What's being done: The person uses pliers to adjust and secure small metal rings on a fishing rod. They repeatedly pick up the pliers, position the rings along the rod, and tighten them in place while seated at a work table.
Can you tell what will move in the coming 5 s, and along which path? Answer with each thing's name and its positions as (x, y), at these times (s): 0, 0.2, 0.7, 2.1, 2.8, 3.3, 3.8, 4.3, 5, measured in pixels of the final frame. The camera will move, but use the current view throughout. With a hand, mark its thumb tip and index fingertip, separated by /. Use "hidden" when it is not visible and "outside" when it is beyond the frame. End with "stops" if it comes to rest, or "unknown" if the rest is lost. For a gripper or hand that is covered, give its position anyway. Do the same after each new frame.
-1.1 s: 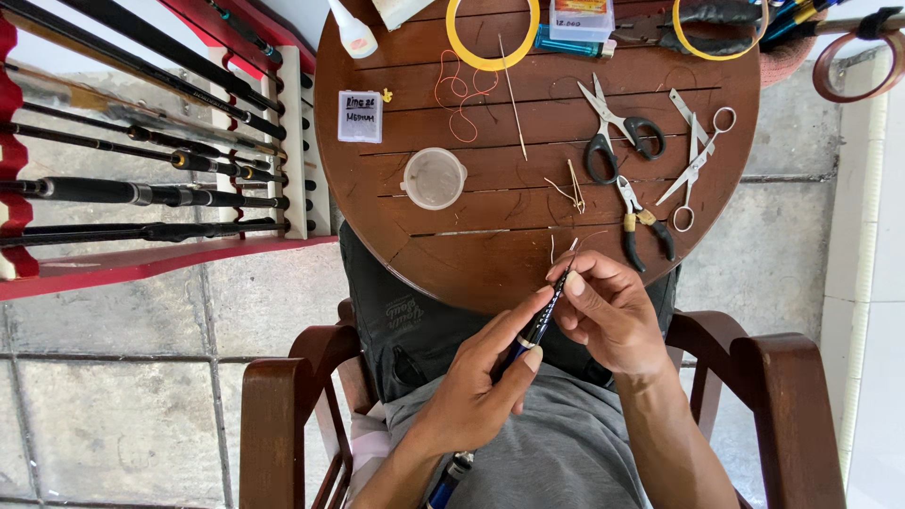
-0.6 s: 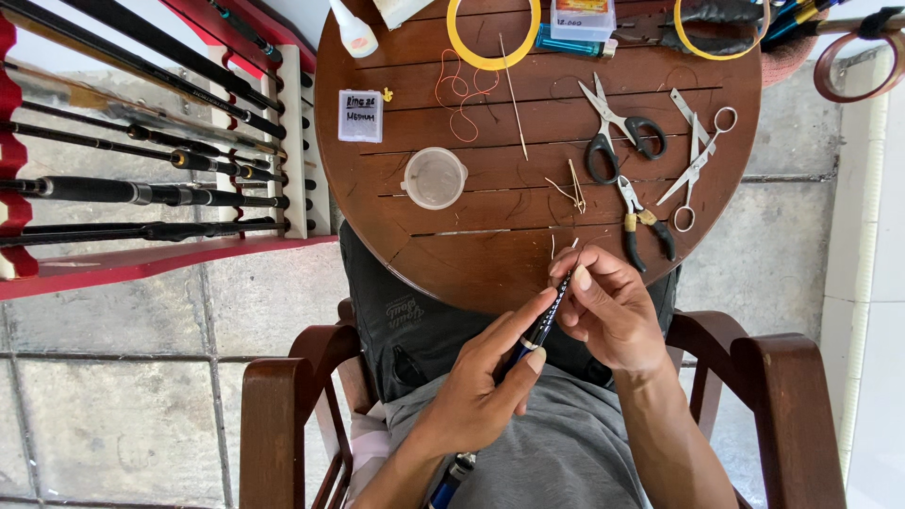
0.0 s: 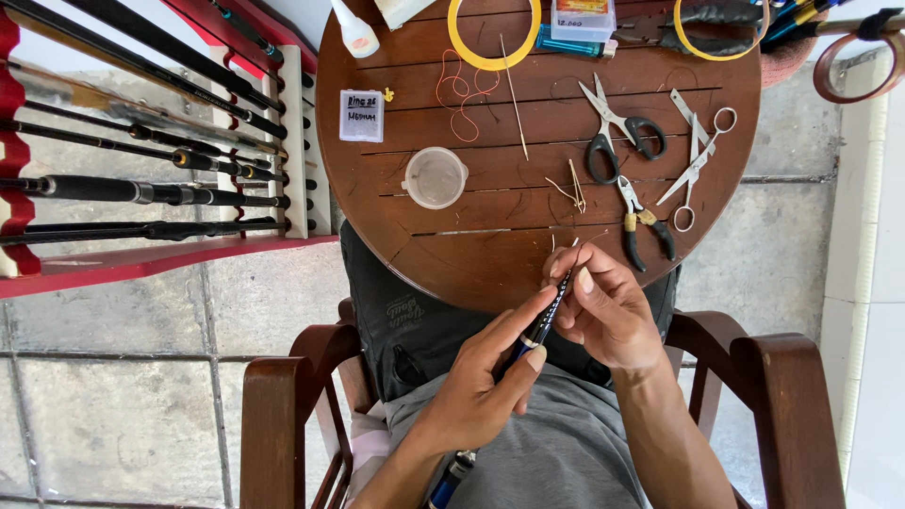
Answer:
blue and black telescopic fishing rod: (502, 373) (502, 374) (506, 373) (441, 318) (505, 243) (517, 226) (502, 204) (534, 201) (497, 237)
round clear plastic container: (436, 178) (436, 178) (436, 178) (436, 178) (436, 178) (430, 142) (421, 119) stops
silver nail clipper: (553, 247) (553, 247) (553, 247) (553, 247) (553, 247) (553, 247) (553, 247) (562, 257) (494, 271)
left hand: (540, 353)/(553, 292) (541, 351)/(553, 290) (543, 353)/(555, 290) (344, 246)/(319, 238) (369, 266)/(380, 230) (355, 225)/(383, 187) (358, 230)/(378, 205) (576, 274)/(560, 242) (494, 283)/(495, 271)
right hand: (578, 276)/(559, 278) (573, 279)/(560, 281) (578, 279)/(562, 281) (505, 385)/(496, 363) (595, 279)/(591, 254) (604, 272)/(603, 246) (586, 243)/(589, 217) (625, 241)/(625, 216) (574, 278)/(576, 257)

